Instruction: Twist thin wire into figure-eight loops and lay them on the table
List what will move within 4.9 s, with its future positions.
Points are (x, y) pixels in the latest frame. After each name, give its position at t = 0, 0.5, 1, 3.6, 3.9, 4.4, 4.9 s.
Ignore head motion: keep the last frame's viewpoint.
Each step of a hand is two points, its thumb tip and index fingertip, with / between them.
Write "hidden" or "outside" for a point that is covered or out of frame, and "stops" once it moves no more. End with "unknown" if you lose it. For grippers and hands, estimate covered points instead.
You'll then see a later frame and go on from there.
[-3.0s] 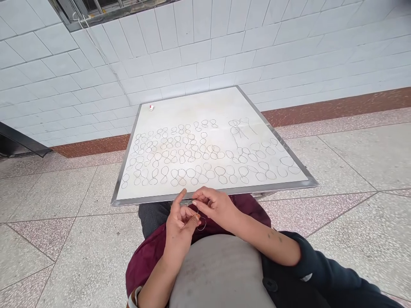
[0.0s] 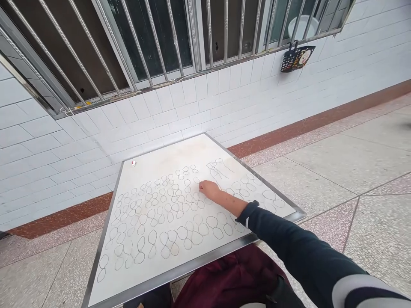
thin wire piece: hidden hidden hidden (201, 180) (179, 229) (173, 282) (168, 295)
right hand: (199, 191)/(200, 188) (199, 188)/(198, 188) (213, 300)/(205, 306) (203, 191)/(205, 197) (186, 247)/(191, 255) (181, 305)/outside outside

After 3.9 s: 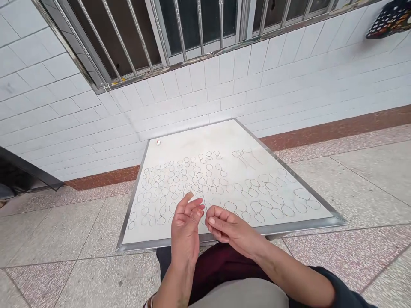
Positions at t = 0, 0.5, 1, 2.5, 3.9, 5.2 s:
thin wire piece: (204, 203) (193, 242) (188, 250) (195, 269) (201, 280) (200, 268)
left hand: (200, 207)/(191, 194) (191, 248)/(182, 231) (187, 255)/(180, 238) (183, 263)/(174, 241) (200, 277)/(186, 242) (198, 271)/(190, 243)
right hand: (210, 218)/(212, 226) (199, 259)/(205, 269) (195, 272)/(201, 279) (208, 268)/(204, 274) (213, 271)/(201, 277) (205, 260)/(208, 267)

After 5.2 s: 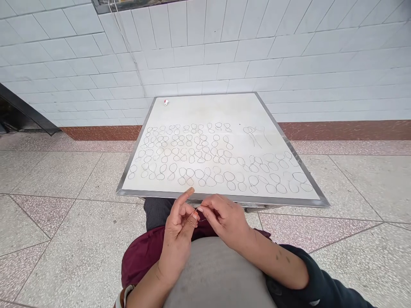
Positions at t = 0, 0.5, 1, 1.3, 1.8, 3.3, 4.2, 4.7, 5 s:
thin wire piece: (197, 210) (195, 212) (196, 212) (198, 216) (204, 211) (201, 208) (198, 212) (202, 218) (202, 219)
left hand: (196, 211)/(191, 191) (185, 206)/(178, 187) (190, 208)/(186, 187) (195, 212)/(191, 186) (196, 207)/(190, 184) (196, 201)/(189, 189) (193, 202)/(185, 190) (200, 210)/(190, 189) (200, 212)/(188, 188)
right hand: (203, 206)/(203, 211) (202, 201)/(199, 206) (200, 209)/(200, 211) (199, 211)/(196, 210) (204, 200)/(203, 202) (200, 199)/(202, 201) (198, 202)/(197, 203) (205, 195)/(202, 199) (201, 200)/(197, 202)

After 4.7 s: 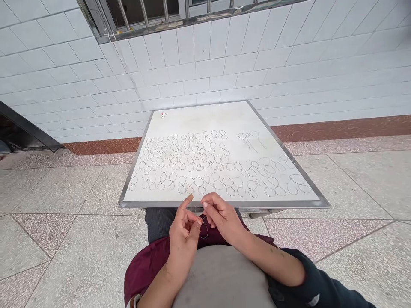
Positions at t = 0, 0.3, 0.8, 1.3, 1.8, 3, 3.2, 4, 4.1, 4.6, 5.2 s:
thin wire piece: (202, 226) (203, 228) (199, 228) (206, 229) (206, 226) (196, 215) (196, 214) (196, 213) (196, 213) (190, 212) (190, 214)
left hand: (200, 218)/(190, 197) (200, 220)/(188, 197) (199, 220)/(186, 197) (205, 223)/(193, 198) (204, 221)/(192, 198) (191, 211)/(180, 197) (192, 212)/(181, 197) (193, 210)/(184, 195) (193, 209)/(184, 194) (187, 204)/(177, 195) (186, 208)/(177, 198)
right hand: (204, 203)/(201, 207) (201, 207)/(197, 210) (200, 218)/(194, 210) (207, 221)/(198, 212) (204, 213)/(197, 210) (199, 210)/(195, 214) (201, 210)/(195, 213) (204, 209)/(197, 214) (204, 209)/(197, 214) (194, 216)/(191, 213) (198, 213)/(191, 215)

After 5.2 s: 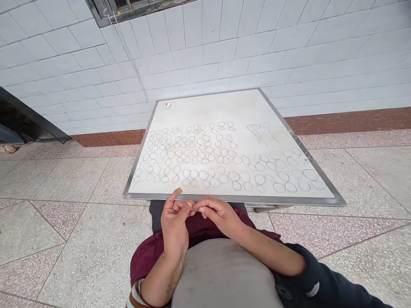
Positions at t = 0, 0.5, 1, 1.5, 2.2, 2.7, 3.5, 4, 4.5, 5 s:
thin wire piece: (193, 208) (194, 208) (195, 205) (196, 206) (197, 204) (198, 199) (243, 143) (244, 137) (232, 141) (204, 183)
left hand: (189, 202)/(180, 191) (190, 201)/(181, 191) (189, 200)/(178, 189) (193, 202)/(179, 187) (192, 203)/(181, 188) (198, 205)/(182, 186) (180, 208)/(175, 202) unknown
right hand: (201, 207)/(194, 209) (202, 207)/(194, 209) (202, 206)/(198, 205) (202, 202)/(196, 204) (203, 203)/(198, 203) (206, 198)/(201, 199) (245, 147)/(242, 150) (243, 139)/(245, 139) (237, 143)/(233, 147) (209, 184)/(205, 185)

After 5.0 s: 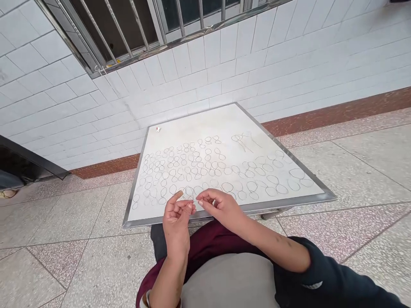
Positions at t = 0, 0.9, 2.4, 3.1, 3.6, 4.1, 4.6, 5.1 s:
thin wire piece: (195, 202) (196, 212) stops
left hand: (189, 204)/(181, 194) (193, 214)/(184, 201) (191, 210)/(179, 198) (195, 212)/(184, 199) (191, 211)/(183, 199) (193, 216)/(181, 196) (192, 217)/(180, 200) (191, 212)/(180, 199)
right hand: (200, 202)/(196, 203) (200, 209)/(199, 214) (196, 208)/(196, 210) (195, 208)/(195, 211) (195, 212)/(196, 216) stops

